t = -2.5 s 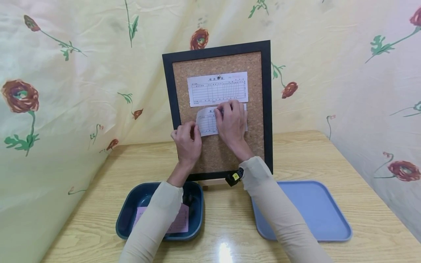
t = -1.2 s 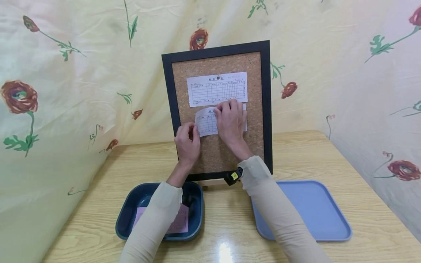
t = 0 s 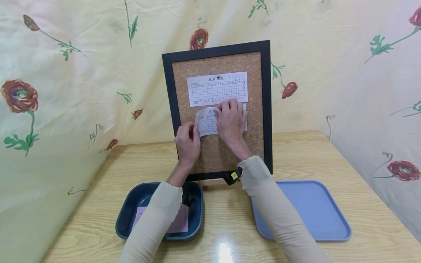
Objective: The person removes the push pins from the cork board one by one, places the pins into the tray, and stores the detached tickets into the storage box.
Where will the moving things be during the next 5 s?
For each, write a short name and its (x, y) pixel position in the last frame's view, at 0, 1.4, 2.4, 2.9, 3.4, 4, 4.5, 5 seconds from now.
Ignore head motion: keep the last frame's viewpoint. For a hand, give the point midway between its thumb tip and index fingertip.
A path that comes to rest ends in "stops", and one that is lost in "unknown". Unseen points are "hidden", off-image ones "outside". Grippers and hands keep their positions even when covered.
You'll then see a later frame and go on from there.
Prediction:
white paper ticket: (218, 121) (218, 120) (219, 120) (219, 122) (219, 123) (215, 123) (211, 126) (204, 129)
small metal push pin: (215, 110) (215, 109) (217, 113) (221, 113) (223, 114) (228, 116) (232, 118) (242, 121)
left hand: (203, 125) (203, 124) (203, 125) (202, 124) (201, 125) (197, 126) (190, 129) (182, 132)
right hand: (224, 108) (223, 109) (225, 112) (229, 113) (231, 113) (236, 114) (241, 117) (250, 120)

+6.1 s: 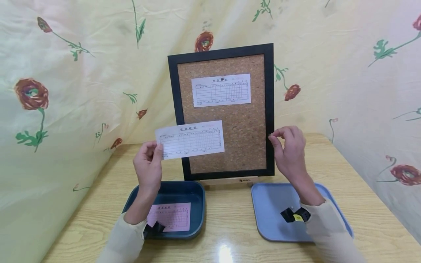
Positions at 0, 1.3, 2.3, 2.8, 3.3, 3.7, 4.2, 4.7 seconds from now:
white paper ticket: (190, 140) (156, 164) (159, 188) (162, 197) (174, 214) stops
small metal push pin: (270, 136) (292, 159) (292, 181) (291, 187) (284, 200) stops
left hand: (167, 145) (136, 171) (138, 189) (142, 195) (138, 193) (142, 189) (150, 182) (157, 171)
right hand: (279, 137) (302, 160) (301, 181) (300, 188) (300, 188) (301, 185) (300, 181) (295, 170)

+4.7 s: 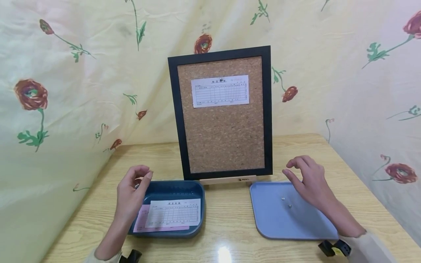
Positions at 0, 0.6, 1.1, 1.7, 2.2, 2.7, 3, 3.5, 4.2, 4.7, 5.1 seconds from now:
left hand: (157, 170) (166, 159) (168, 149) (172, 142) (178, 136) (181, 129) (181, 127) (185, 123) (188, 118) (189, 112) (192, 109)
right hand: (293, 168) (287, 158) (279, 146) (270, 133) (266, 126) (261, 122) (257, 120) (252, 118) (249, 114) (245, 107) (242, 105)

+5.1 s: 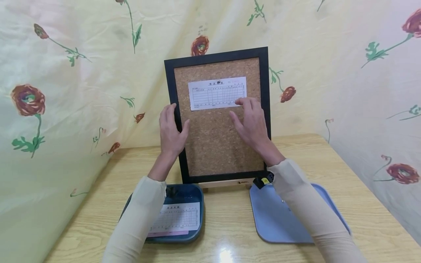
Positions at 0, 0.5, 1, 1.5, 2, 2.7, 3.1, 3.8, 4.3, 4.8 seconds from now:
left hand: (189, 111) (191, 108) (192, 104) (193, 101) (195, 99) (196, 96) stops
right hand: (240, 107) (237, 103) (235, 101) (232, 97) (228, 93) (227, 87) (226, 85) (225, 84) stops

